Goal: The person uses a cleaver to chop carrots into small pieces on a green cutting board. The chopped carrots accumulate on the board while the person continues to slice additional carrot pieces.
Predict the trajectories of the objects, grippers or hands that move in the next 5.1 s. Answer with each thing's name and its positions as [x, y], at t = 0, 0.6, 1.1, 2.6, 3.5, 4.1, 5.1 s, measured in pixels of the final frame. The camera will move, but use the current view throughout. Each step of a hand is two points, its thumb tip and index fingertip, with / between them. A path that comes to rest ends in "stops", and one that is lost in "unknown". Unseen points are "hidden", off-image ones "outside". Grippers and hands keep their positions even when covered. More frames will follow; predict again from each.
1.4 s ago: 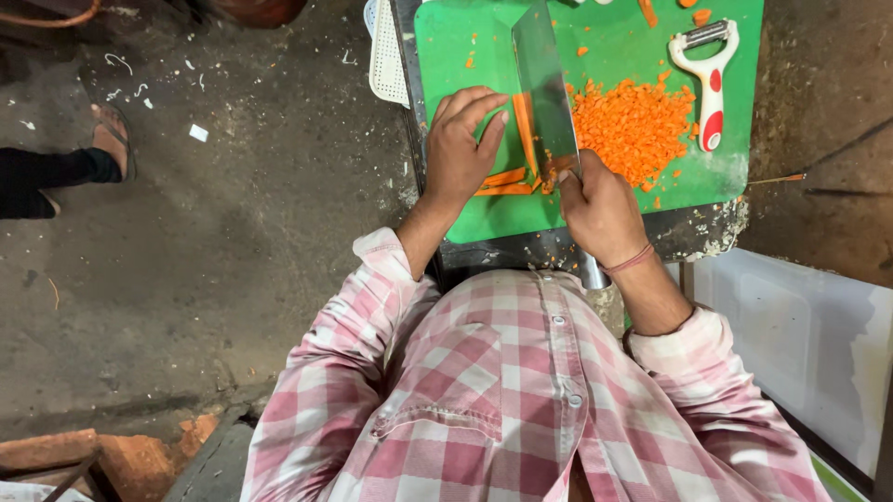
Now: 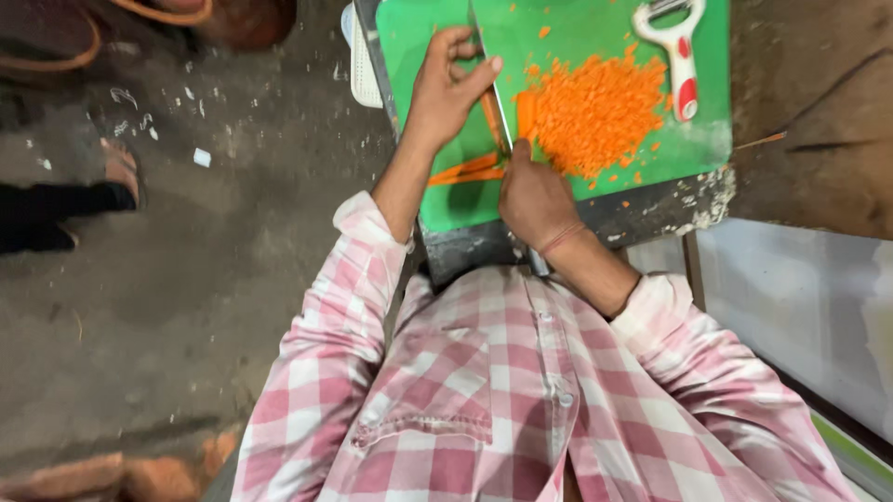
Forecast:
steel cleaver: [498, 112] [598, 129] [632, 166] [599, 175] [568, 158] [614, 157] [582, 158]
bundle of carrot sticks: [466, 172] [466, 172] [466, 172] [490, 156] [477, 145] [437, 168] [487, 146]
long carrot slice: [491, 116] [499, 128] [501, 92] hidden hidden hidden hidden
left hand: [499, 67]/[467, 26] [504, 112]/[486, 89] [486, 91]/[500, 65] [495, 184]/[493, 170] [481, 171]/[479, 144] [523, 165]/[509, 165] [488, 170]/[482, 130]
right hand: [511, 169]/[522, 156] [593, 197]/[592, 198] [621, 232]/[618, 234] [604, 243]/[601, 246] [586, 226]/[584, 231] [615, 226]/[611, 227] [595, 221]/[592, 224]

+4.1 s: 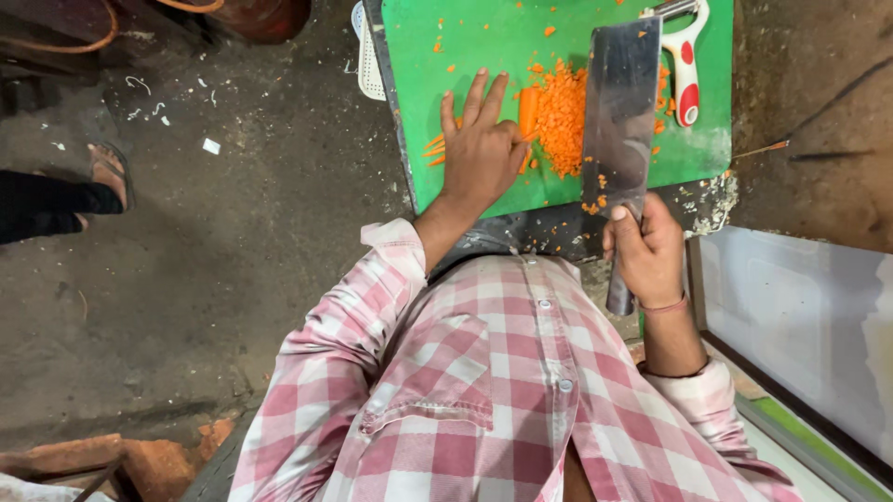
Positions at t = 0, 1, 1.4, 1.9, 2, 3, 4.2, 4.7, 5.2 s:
steel cleaver: [619, 137] [587, 137] [524, 118] [523, 109] [519, 108] [521, 106] [511, 100] [509, 101] [513, 93]
bundle of carrot sticks: [441, 145] [492, 125] [496, 132] stops
left hand: [527, 145]/[513, 144] [492, 149]/[487, 108] [488, 153]/[488, 127] [491, 148]/[491, 133] stops
right hand: [618, 207]/[614, 209] [598, 201]/[595, 206] [549, 172]/[562, 176] [554, 157]/[574, 156] [549, 158]/[569, 155] [540, 154]/[559, 153] [534, 149]/[553, 135] stops

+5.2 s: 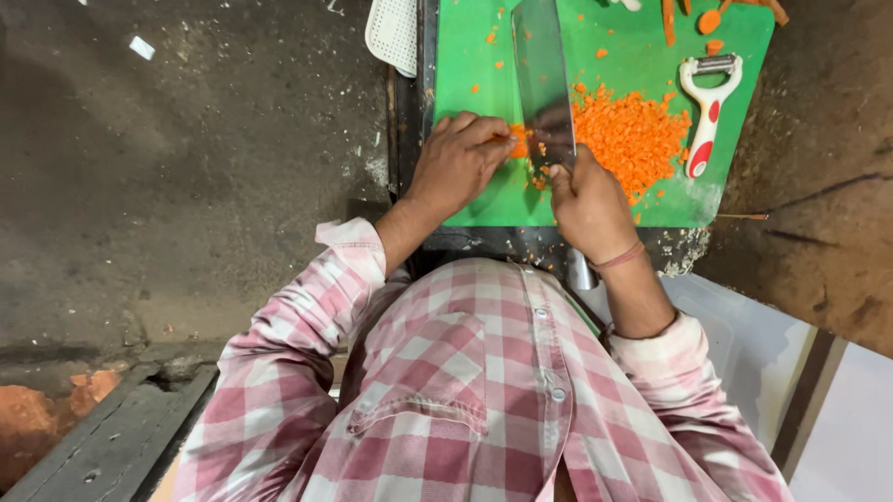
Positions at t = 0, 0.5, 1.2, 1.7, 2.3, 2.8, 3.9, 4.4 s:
steel cleaver: [547, 105] [544, 99] [548, 105] [540, 100] [527, 92] [552, 102] [549, 98] [528, 103]
right hand: [554, 169]/[569, 163] [541, 164]/[560, 159] [549, 175]/[568, 178] [544, 160]/[556, 159] [532, 165]/[546, 152] [555, 166]/[567, 175] [553, 160]/[558, 156] [529, 173]/[546, 170]

